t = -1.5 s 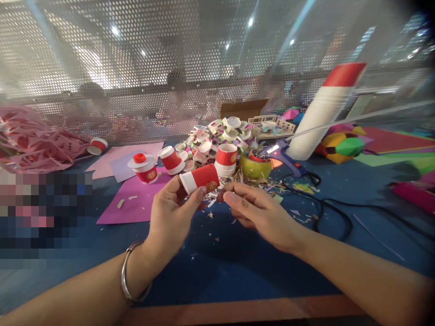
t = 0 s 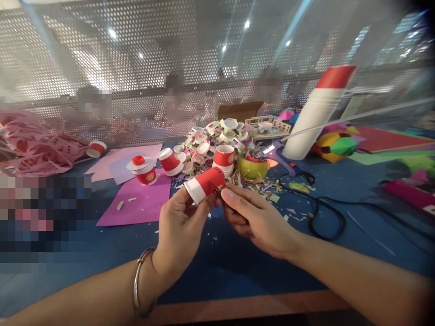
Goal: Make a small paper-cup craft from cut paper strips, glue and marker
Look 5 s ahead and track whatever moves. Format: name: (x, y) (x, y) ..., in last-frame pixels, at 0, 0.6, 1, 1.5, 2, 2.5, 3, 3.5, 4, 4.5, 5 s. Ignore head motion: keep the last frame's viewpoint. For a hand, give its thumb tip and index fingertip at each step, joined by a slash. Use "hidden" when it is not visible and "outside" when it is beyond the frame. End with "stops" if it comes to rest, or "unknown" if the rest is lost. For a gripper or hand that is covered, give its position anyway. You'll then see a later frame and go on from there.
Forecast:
left hand: (213, 193)/(214, 186) (204, 183)/(214, 195) (204, 181)/(211, 186) (212, 187)/(212, 192) (215, 194)/(216, 202) (217, 198)/(217, 212) (218, 197)/(217, 212) (212, 189)/(216, 197) (213, 188)/(214, 202) (215, 193)/(218, 202) (220, 197)/(220, 207)
right hand: (222, 189)/(225, 207) (224, 186)/(233, 206) (224, 186)/(233, 205) (224, 187)/(230, 208) (225, 191)/(231, 211) (225, 194)/(233, 215) (222, 192)/(231, 214) (220, 189)/(227, 208) (220, 189)/(227, 210) stops

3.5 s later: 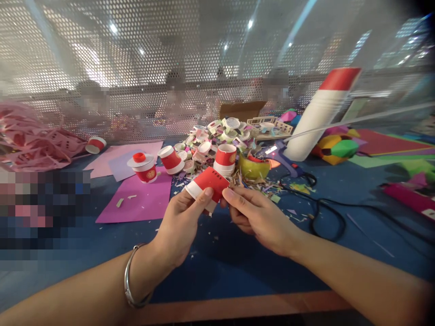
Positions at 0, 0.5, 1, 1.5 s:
left hand: (215, 187)/(218, 196) (215, 187)/(217, 201) (218, 192)/(220, 201) (222, 196)/(222, 205)

